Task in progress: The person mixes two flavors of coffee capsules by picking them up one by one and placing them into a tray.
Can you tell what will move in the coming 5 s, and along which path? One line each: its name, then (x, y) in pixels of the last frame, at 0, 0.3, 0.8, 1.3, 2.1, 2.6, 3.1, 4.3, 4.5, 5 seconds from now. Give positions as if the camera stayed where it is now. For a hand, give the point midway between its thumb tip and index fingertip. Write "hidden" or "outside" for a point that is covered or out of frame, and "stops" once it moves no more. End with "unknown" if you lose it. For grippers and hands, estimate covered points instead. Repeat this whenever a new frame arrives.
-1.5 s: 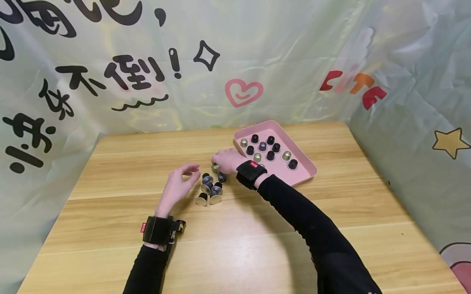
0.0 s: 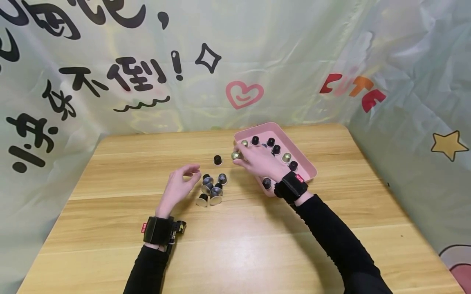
metallic green coffee capsule: (235, 155) (249, 155) (265, 152) (279, 154) (283, 161) stops
left hand: (203, 171) (202, 172) (203, 171) (203, 172) (204, 172) (204, 172) (204, 172) (213, 166) (217, 162) (220, 157)
right hand: (238, 158) (251, 158) (268, 155) (281, 156) (287, 164) (285, 165) (282, 159) (284, 158) (285, 158) (288, 159)

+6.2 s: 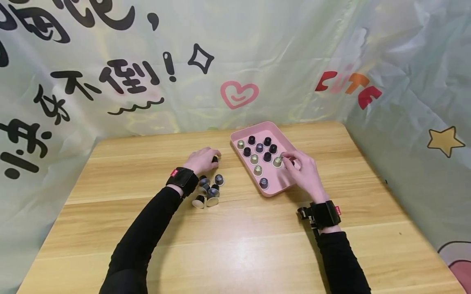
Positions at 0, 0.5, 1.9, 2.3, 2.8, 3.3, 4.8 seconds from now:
black coffee capsule: (215, 159) (215, 160) (236, 154) (253, 159) (267, 165) (269, 172) (270, 172)
left hand: (223, 160) (220, 163) (243, 159) (259, 165) (272, 169) (276, 167) (237, 170)

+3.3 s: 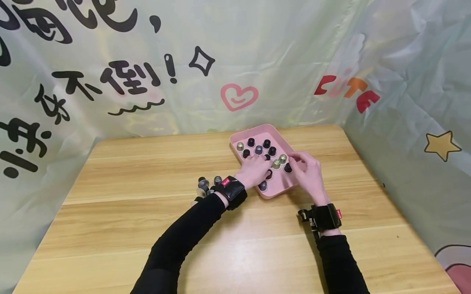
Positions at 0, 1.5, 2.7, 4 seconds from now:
left hand: (275, 169) (236, 171) (210, 179) (215, 166)

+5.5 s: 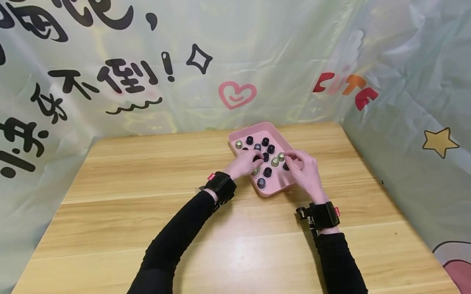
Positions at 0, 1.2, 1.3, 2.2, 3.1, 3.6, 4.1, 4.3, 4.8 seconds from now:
left hand: (267, 160) (218, 162) (214, 163) (197, 167) stops
right hand: (290, 156) (289, 156) (288, 156) (267, 158) (225, 173) (220, 175) (219, 180) stops

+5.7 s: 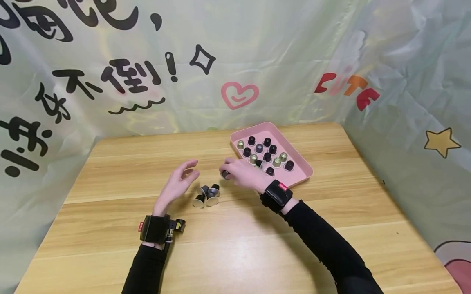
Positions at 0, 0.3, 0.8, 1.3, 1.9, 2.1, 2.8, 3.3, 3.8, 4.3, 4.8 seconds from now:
blue coffee capsule: (225, 174) (238, 169) (268, 158) (290, 159) (286, 173) (284, 178) stops
blue coffee capsule: (204, 190) (204, 190) (204, 190) (204, 190) (204, 190) (204, 190) (204, 190) (204, 189) (203, 188) (203, 179) (234, 182)
right hand: (227, 177) (240, 171) (271, 160) (290, 160) (292, 168) (293, 168) (286, 159) (290, 159) (291, 159) stops

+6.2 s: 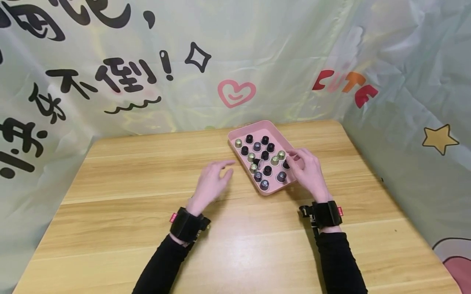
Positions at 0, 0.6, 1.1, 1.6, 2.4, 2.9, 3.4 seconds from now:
left hand: (238, 167) (206, 168) (202, 171) (199, 170) stops
right hand: (292, 155) (285, 157) (257, 167) (230, 181) (214, 186) (212, 190) (218, 193)

